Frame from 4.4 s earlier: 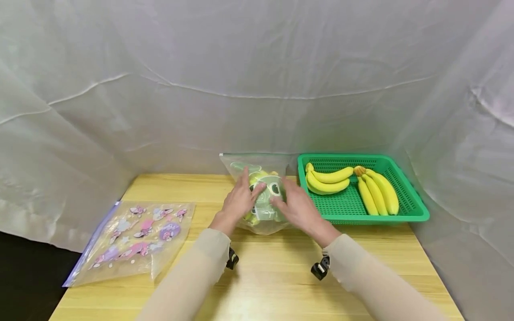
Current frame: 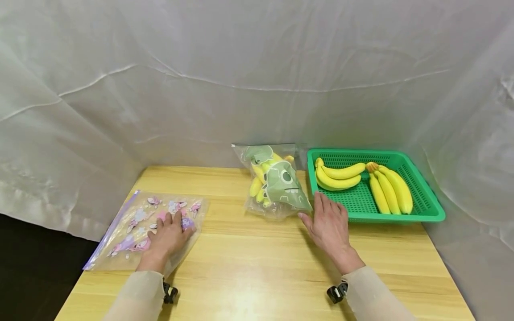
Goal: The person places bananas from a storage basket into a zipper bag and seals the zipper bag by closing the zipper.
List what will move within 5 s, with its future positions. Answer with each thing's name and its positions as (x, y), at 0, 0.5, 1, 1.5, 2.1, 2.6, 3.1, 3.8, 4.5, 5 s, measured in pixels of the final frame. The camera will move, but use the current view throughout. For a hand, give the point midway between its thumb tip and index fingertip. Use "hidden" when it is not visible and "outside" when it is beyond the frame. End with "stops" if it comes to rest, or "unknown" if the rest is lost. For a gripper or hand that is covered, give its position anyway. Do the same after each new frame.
clear pink-print bag with purple zipper: (149, 229) (163, 233) (187, 233) (172, 240) (186, 243) (188, 241) (195, 243) (205, 250) stops
left hand: (188, 218) (198, 228) (212, 242) (198, 233) (206, 245) (208, 227) (227, 237) (240, 258) (238, 248) (236, 248)

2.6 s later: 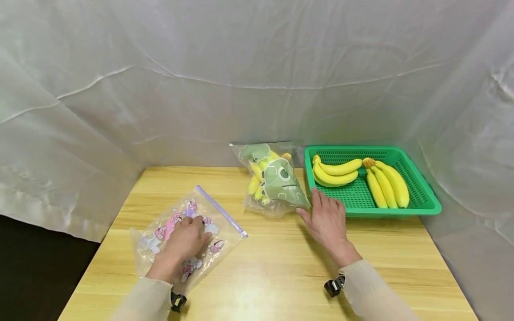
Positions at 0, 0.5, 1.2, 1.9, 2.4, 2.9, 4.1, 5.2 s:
clear pink-print bag with purple zipper: (187, 240) (194, 241) (205, 248) (205, 249) (205, 249) (204, 249) (197, 249) (230, 213)
left hand: (208, 226) (227, 235) (239, 256) (237, 246) (235, 246) (234, 243) (243, 233) (226, 202)
right hand: (307, 198) (308, 198) (308, 198) (305, 202) (302, 206) (296, 212) (263, 244) (254, 213)

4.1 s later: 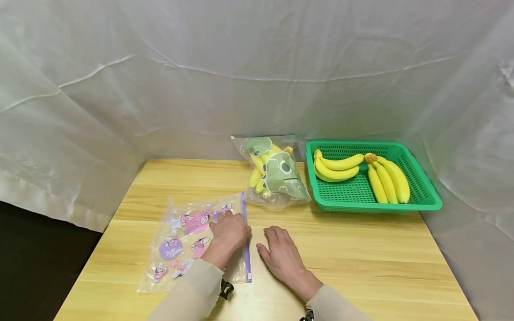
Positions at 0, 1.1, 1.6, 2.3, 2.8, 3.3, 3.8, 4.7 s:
clear pink-print bag with purple zipper: (198, 241) (231, 205) (231, 202) (239, 213) (253, 209) (260, 217) (262, 220) (265, 223)
left hand: (244, 226) (228, 194) (204, 177) (196, 189) (223, 182) (218, 211) (233, 198) (238, 204)
right hand: (263, 237) (255, 205) (276, 207) (302, 194) (301, 193) (303, 192) (303, 197) (301, 202)

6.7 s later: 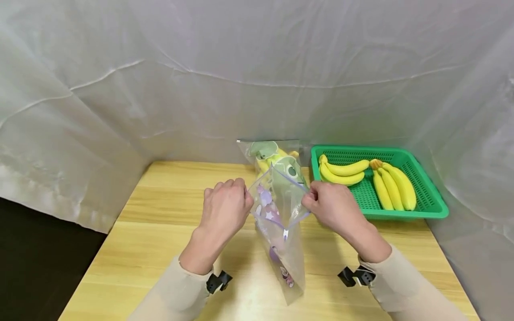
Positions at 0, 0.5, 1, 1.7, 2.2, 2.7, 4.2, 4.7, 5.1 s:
clear pink-print bag with purple zipper: (282, 229) (286, 227) (271, 225) (272, 227) (274, 228) stops
yellow banana bunch with brown crown: (394, 185) (394, 185) (394, 185) (394, 185) (394, 185) (394, 185) (389, 182) (380, 178) (371, 176)
left hand: (243, 199) (256, 198) (245, 197) (248, 200) (251, 201) (249, 203) (249, 208) stops
right hand: (315, 201) (313, 197) (306, 200) (303, 196) (323, 189) (364, 180) (405, 183) (394, 179) (383, 180)

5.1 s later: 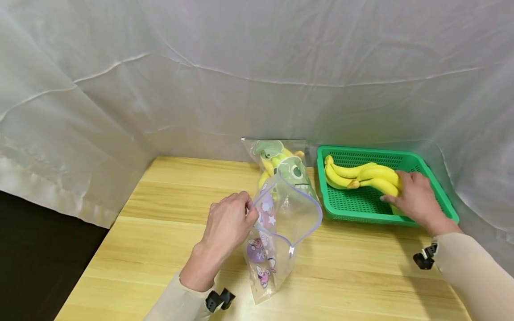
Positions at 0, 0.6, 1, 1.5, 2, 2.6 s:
yellow banana bunch with brown crown: (379, 180) (373, 195) (373, 195) (371, 196) (366, 186) hidden
right hand: (391, 184) (380, 190) (380, 189) (377, 192) (374, 184) unknown

